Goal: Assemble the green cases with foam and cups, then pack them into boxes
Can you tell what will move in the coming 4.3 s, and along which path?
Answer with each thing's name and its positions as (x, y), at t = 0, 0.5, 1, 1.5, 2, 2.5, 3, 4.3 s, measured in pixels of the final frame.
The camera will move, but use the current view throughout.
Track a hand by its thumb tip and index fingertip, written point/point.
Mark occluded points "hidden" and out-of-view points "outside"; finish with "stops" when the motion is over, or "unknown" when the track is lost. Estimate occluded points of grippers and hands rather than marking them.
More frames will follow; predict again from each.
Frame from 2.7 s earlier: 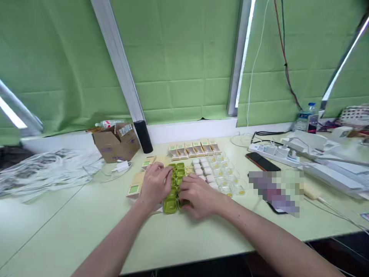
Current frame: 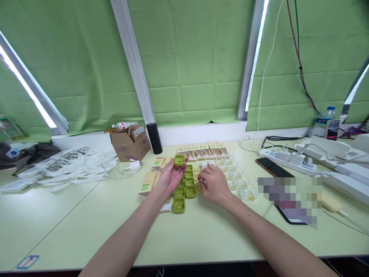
green plastic case: (179, 160) (180, 160) (181, 160) (183, 160) (192, 166) (193, 169) (194, 170) (195, 173)
small yellow plastic clip: hidden hidden hidden (202, 178) (205, 166) (201, 169) (200, 170) (200, 173)
left hand: (176, 157)/(181, 155) (176, 157)/(181, 158) (178, 158)/(179, 159) (181, 163)/(181, 155) (192, 174)/(189, 160) (196, 178)/(191, 163) (197, 180)/(193, 164) (199, 183)/(197, 167)
right hand: (202, 182)/(199, 183) (199, 195)/(199, 192) (199, 193)/(199, 192) (201, 179)/(199, 180) (206, 164)/(209, 164) (200, 171)/(203, 169) (202, 172)/(198, 169) (200, 173)/(197, 174)

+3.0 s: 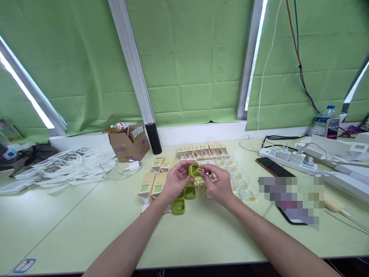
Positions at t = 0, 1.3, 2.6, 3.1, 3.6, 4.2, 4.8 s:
left hand: (197, 180)/(193, 165) (199, 183)/(197, 167) (197, 180)/(194, 164) (197, 178)/(192, 159) (190, 172)/(191, 174) stops

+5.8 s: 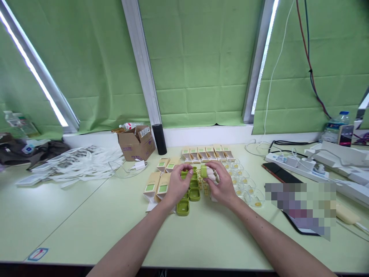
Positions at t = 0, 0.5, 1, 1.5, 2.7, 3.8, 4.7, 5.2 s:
green plastic case: (204, 172) (202, 173) (201, 173) (201, 173) (197, 170) (196, 169) (188, 163) (189, 163)
white foam block: (215, 197) (215, 197) (215, 197) (215, 197) (215, 197) (215, 197) (215, 197) (210, 189)
left hand: (192, 170)/(192, 170) (200, 179)/(202, 167) (200, 179)/(201, 167) (200, 178)/(201, 166) (194, 168)/(194, 178) (198, 177)/(196, 164) (191, 168)/(188, 160) (191, 169)/(190, 158)
right hand: (207, 177)/(205, 166) (207, 179)/(202, 168) (206, 179)/(198, 174) (206, 179)/(199, 175) (204, 180)/(200, 166) (210, 170)/(205, 166) (222, 201)/(221, 190) (213, 194)/(212, 188)

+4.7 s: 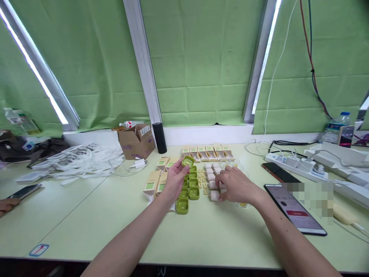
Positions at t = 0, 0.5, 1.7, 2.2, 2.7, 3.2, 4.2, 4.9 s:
green plastic case: (188, 162) (189, 162) (191, 166) (193, 167) stops
white foam block: (214, 195) (209, 187) (203, 168) (201, 168) (201, 168) (201, 169) (197, 167) (198, 171)
left hand: (190, 167)/(188, 159) (191, 168)/(190, 157) (191, 167)/(191, 160) (195, 169)/(193, 161) (197, 170)/(194, 162) (199, 171)/(196, 163) (197, 173)/(192, 157) (199, 170)/(201, 166)
right hand: (221, 200)/(220, 189) (212, 192)/(211, 187) (202, 171)/(202, 160) (199, 168)/(200, 163) (197, 170)/(199, 165) (198, 169)/(197, 164) (197, 169)/(196, 165) (200, 176)/(195, 167)

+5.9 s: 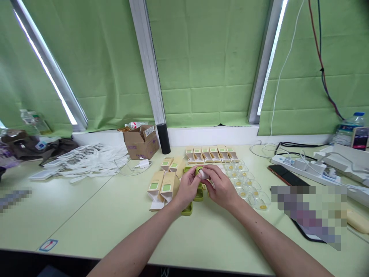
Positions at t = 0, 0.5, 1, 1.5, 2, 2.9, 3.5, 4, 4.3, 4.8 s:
green plastic case: (199, 170) (199, 172) (199, 172) (199, 172) (200, 172) (206, 171) (204, 173) (201, 167) (196, 165) (196, 164)
small yellow plastic clip: hidden hidden hidden hidden hidden (205, 175) (205, 167) hidden hidden hidden
white foam block: (202, 174) (201, 175) (202, 175) (201, 175) (202, 175) hidden hidden (204, 171) (198, 165) (197, 163)
left hand: (204, 172)/(206, 167) (208, 174)/(206, 169) (206, 175)/(207, 170) (206, 176)/(206, 169) (207, 175)/(206, 170) (200, 178)/(203, 165) (203, 180)/(205, 166) (203, 172)/(201, 166) (195, 165)/(198, 168) (192, 162)/(195, 166)
right hand: (206, 178)/(200, 169) (206, 179)/(199, 166) (206, 179)/(200, 166) (206, 179)/(200, 166) (205, 179)/(200, 166) (212, 167)/(211, 165) (213, 166)/(208, 169) (212, 167)/(209, 165) (214, 166)/(213, 164) (248, 180)/(247, 184)

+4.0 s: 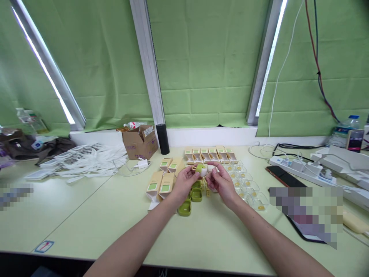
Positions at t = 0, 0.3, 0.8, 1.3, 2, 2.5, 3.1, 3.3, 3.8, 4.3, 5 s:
green plastic case: (201, 168) (195, 166) (195, 165) (195, 164) (190, 162) (191, 162) (190, 162) (190, 163) (192, 163) (197, 165) (199, 166)
white foam block: (204, 172) (198, 166) (196, 164) (197, 163) (191, 161) (192, 162) (191, 162) (192, 162) (196, 166) (200, 170) (200, 172)
clear cup with yellow dot: hidden hidden (244, 203) (244, 194) (208, 167) (208, 165) (214, 164) (210, 165) (203, 171) (202, 173) (201, 174)
left hand: (202, 172)/(200, 166) (194, 166)/(197, 168) (191, 163)/(194, 166) (192, 162)/(195, 166) (187, 161)/(189, 163) (187, 161)/(191, 162) (187, 162)/(188, 163) (188, 163)/(188, 164) (194, 166)/(193, 163) (198, 169)/(196, 163) (199, 171)/(197, 165)
right hand: (212, 167)/(208, 165) (213, 167)/(212, 165) (246, 180)/(245, 184) (250, 191)/(251, 198) (210, 163)/(212, 161) (205, 171)/(209, 164) (219, 163)/(216, 163) (212, 171)/(215, 160) (202, 177)/(208, 164) (200, 179)/(207, 165) (199, 180)/(205, 168)

